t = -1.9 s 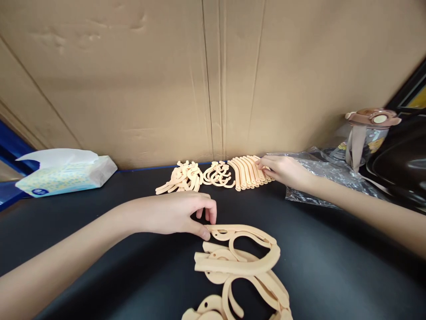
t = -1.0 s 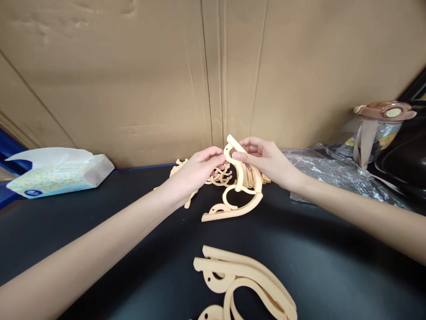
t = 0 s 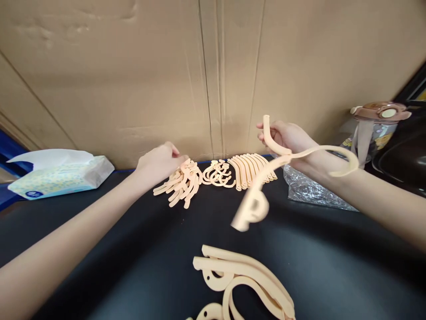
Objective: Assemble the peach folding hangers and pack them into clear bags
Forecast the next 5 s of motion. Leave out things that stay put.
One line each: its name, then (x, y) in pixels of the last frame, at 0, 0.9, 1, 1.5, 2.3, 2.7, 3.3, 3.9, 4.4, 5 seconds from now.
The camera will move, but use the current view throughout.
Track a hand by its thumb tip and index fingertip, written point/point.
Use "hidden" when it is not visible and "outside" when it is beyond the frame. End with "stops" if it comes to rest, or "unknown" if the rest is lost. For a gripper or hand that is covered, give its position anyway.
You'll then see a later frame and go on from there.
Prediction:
peach folding hanger: (280, 164) (210, 154) (214, 161) (215, 184) (240, 168) (252, 144) (298, 177) (233, 138) (234, 152) (271, 137)
peach curved hanger arm: (270, 139) (237, 154) (249, 145) (262, 160) hidden hidden hidden hidden hidden hidden
peach hanger hook: (336, 153) hidden hidden hidden (218, 174) (219, 172) (235, 171) hidden hidden hidden
peach hanger extension piece: hidden hidden hidden hidden hidden hidden (329, 191) (211, 160) (219, 163) (187, 168)
left hand: (194, 155)/(183, 160) (229, 170)/(229, 171) (227, 171)/(222, 172) (230, 159)/(216, 171) (222, 152)/(229, 162) (222, 152)/(220, 167) (229, 159)/(226, 171) (224, 151)/(226, 161) (226, 152)/(227, 166) (192, 158)/(188, 163)
right hand: (264, 124)/(260, 127) (244, 153)/(245, 164) (252, 145)/(252, 159) (259, 159)/(262, 163) (232, 157)/(239, 165) (247, 140)/(244, 136) (253, 150)/(255, 157) (254, 138)/(259, 134) (241, 160)/(245, 162) (270, 129)/(272, 131)

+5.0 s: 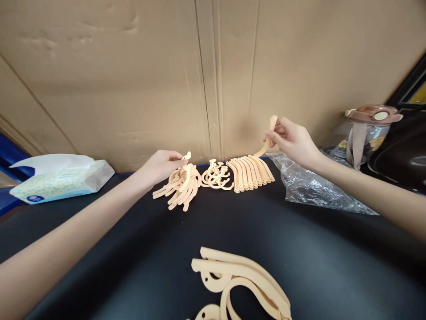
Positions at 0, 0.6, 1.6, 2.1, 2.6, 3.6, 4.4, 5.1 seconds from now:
peach folding hanger: (268, 140) hidden (268, 169) (271, 166) (272, 161) hidden hidden hidden
peach folding hanger: (249, 264) (249, 264) (249, 265) (250, 266) (249, 266) (249, 249) (281, 199) (270, 171)
peach hanger extension piece: hidden hidden hidden hidden hidden (226, 202) (206, 184) (177, 173)
left hand: (191, 161)/(188, 166) (215, 263)/(218, 241) (220, 297)/(215, 262) (217, 294)/(214, 261) (218, 295)/(214, 262) (227, 194)/(225, 205) (219, 155)/(221, 170) (191, 154)/(188, 160)

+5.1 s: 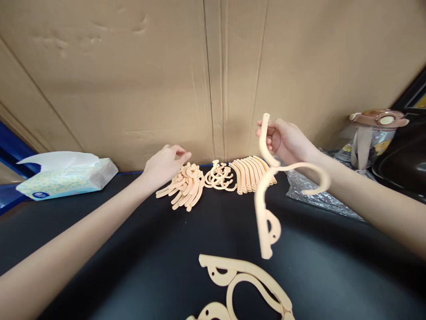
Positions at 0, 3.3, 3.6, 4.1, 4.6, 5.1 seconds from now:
peach folding hanger: (274, 173) (212, 185) (216, 179) (224, 183) stops
peach curved hanger arm: (264, 142) (262, 169) (267, 170) stops
left hand: (195, 154)/(192, 160) (234, 164)/(217, 181) (234, 158)/(233, 164) (243, 163)/(242, 168) (246, 164)/(243, 167) (246, 163)/(244, 168)
right hand: (265, 125)/(260, 125) (251, 160)/(251, 160) (263, 160)/(265, 161) (261, 166)/(262, 167) stops

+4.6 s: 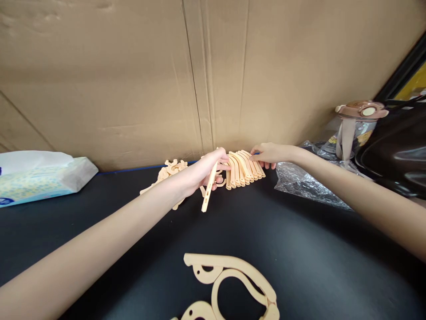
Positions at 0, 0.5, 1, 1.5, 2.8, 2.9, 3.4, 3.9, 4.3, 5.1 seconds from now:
peach curved hanger arm: (256, 164) (256, 165) (255, 165) (254, 165) (239, 159) (240, 159) (258, 155) (261, 155) (262, 156) (256, 162)
left hand: (232, 159)/(229, 162) (232, 158)/(231, 163) (231, 159)/(231, 166) (235, 161)/(233, 169) (236, 161)/(235, 170) (234, 161)/(235, 167) (232, 158)/(234, 168) (236, 160)/(230, 169) (233, 162)/(230, 171) (237, 162)/(234, 171)
right hand: (249, 160)/(251, 162) (250, 159)/(251, 161) (247, 164)/(248, 161) (246, 167)/(253, 168) (235, 166)/(247, 169) (240, 165)/(249, 168) (255, 157)/(265, 157) (261, 157)/(264, 158) (261, 160)/(260, 157) (255, 160)/(252, 161)

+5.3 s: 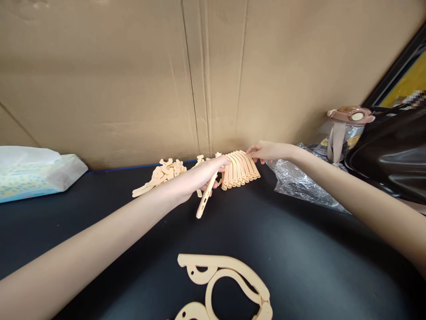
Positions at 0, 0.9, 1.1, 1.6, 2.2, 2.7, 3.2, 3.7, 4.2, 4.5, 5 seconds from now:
peach folding hanger: (209, 188) (235, 136) (260, 154) (276, 167) (256, 167) (210, 132) (217, 152) (239, 140) (237, 166) hidden hidden
peach folding hanger: (226, 285) (226, 285) (226, 285) (226, 285) (226, 285) (226, 285) (226, 285) (226, 285) (225, 291) (233, 251) (243, 240)
peach hanger hook: hidden (210, 150) (218, 158) (184, 159) (198, 167) hidden hidden hidden hidden hidden hidden
peach hanger extension piece: hidden hidden (278, 192) (305, 189) (269, 194) (195, 151) (207, 162) (161, 173) hidden hidden hidden
peach hanger extension piece: hidden hidden hidden hidden hidden hidden hidden hidden (201, 275) (208, 214) (199, 230)
peach hanger hook: hidden hidden hidden hidden hidden hidden hidden hidden (209, 292) (219, 244) (234, 233)
left hand: (233, 162)/(231, 170) (215, 134)/(218, 148) (218, 133)/(211, 155) (190, 146)/(182, 161) (203, 159)/(196, 170) (205, 141)/(209, 145) (214, 148)/(210, 168) (174, 167)/(167, 160) (196, 264)/(188, 271) (213, 206)/(206, 210) (206, 182)/(199, 205)
right hand: (249, 160)/(247, 161) (230, 129)/(230, 132) (239, 137)/(234, 138) (247, 122)/(239, 128) (250, 127)/(248, 120) (236, 142)/(238, 133) (225, 155)/(228, 163) (232, 141)/(231, 142) (235, 170)/(230, 173) (210, 209)/(210, 211) (232, 190)/(228, 193)

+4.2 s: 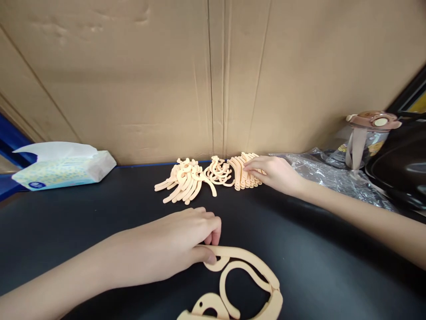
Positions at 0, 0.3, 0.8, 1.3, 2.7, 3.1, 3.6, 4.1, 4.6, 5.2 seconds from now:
peach folding hanger: (241, 280) (248, 245) (258, 236) (286, 201) hidden (228, 187) (245, 143) (295, 177) (236, 162) (226, 159)
peach hanger extension piece: (220, 262) (226, 208) (218, 222) (189, 174) hidden hidden hidden hidden hidden hidden
peach curved hanger arm: hidden hidden hidden (264, 172) (258, 160) hidden hidden hidden hidden hidden
peach hanger hook: (228, 277) (237, 236) (248, 229) (337, 186) hidden (212, 173) (210, 160) (181, 164) hidden hidden
peach hanger extension piece: hidden hidden hidden hidden hidden hidden hidden (322, 201) (241, 173) (229, 176)
left hand: (215, 252)/(208, 257) (232, 201)/(224, 205) (225, 179)/(217, 199) (191, 155)/(188, 165) unknown
right hand: (250, 170)/(244, 173) (229, 203)/(227, 206) (248, 189)/(243, 192) (256, 156)/(251, 162) (257, 157)/(258, 155) (237, 156)/(237, 174) (247, 145)/(244, 148) (264, 130)/(256, 130) (248, 154)/(260, 142) (243, 157)/(237, 158)

